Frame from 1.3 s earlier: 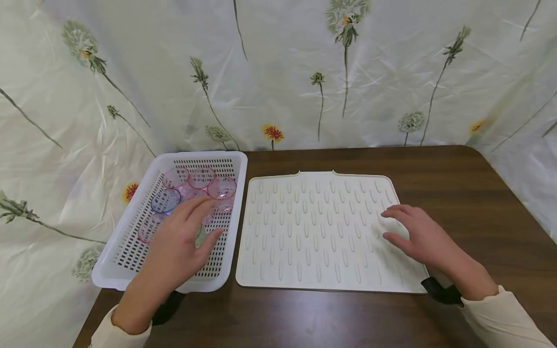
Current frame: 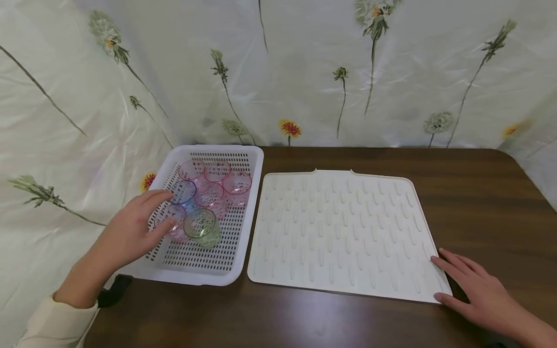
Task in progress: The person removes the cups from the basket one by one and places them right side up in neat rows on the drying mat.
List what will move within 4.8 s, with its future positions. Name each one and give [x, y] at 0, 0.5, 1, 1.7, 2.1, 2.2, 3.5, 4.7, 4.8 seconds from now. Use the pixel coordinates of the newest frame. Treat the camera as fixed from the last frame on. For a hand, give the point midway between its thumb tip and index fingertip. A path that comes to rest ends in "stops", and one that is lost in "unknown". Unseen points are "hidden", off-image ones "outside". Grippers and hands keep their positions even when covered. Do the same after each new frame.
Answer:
pink translucent cup: [172, 222] [172, 222] [172, 222] [174, 222] [175, 221] [176, 221] [182, 187] [263, 161] [268, 160]
left hand: [190, 208] [185, 211] [186, 219] [190, 219] [193, 218] [193, 217] [201, 182] [277, 155] [282, 154]

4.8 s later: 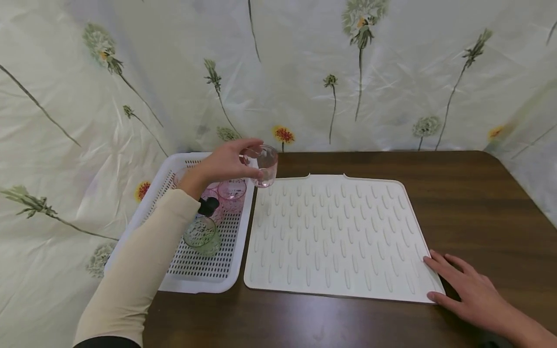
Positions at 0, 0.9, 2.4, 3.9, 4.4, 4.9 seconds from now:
pink translucent cup: [261, 164] [313, 169] [356, 175] [380, 187] stops
left hand: [275, 159] [324, 163] [367, 170] [391, 182] stops

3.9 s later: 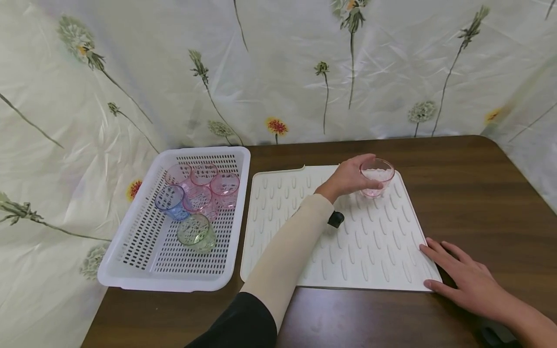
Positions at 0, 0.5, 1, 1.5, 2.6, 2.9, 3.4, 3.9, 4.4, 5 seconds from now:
left hand: [386, 172] [388, 171] [388, 171] [389, 168] [314, 156] [244, 183] [205, 221] [204, 230] [206, 229] [209, 226]

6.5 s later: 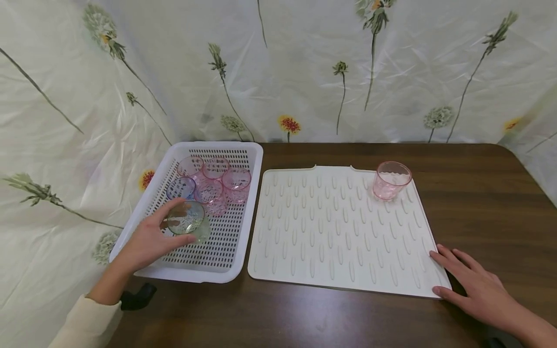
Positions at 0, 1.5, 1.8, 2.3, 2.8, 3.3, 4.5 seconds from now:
green translucent cup: [189, 221] [221, 183] [251, 167] [293, 154] [308, 151] [325, 164] [354, 179]
left hand: [205, 215] [237, 180] [265, 165] [306, 149] [320, 146] [338, 159] [366, 173]

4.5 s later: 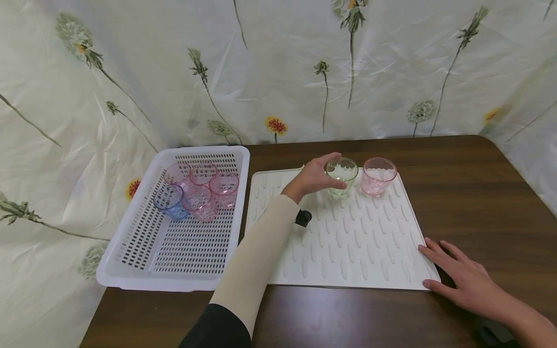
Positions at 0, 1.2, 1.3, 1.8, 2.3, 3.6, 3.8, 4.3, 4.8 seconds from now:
left hand: [352, 170] [352, 171] [350, 170] [328, 152] [273, 160] [180, 192] [181, 197] [183, 197] [188, 196]

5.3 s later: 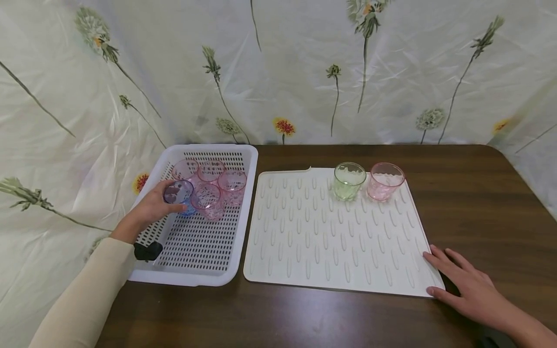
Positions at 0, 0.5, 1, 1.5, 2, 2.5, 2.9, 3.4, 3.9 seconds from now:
blue translucent cup: [181, 196] [179, 195] [164, 186] [173, 181] [198, 170] [245, 160] [280, 162] [306, 164] [319, 165]
left hand: [196, 193] [192, 192] [178, 181] [187, 173] [213, 163] [258, 156] [292, 157] [318, 160] [330, 160]

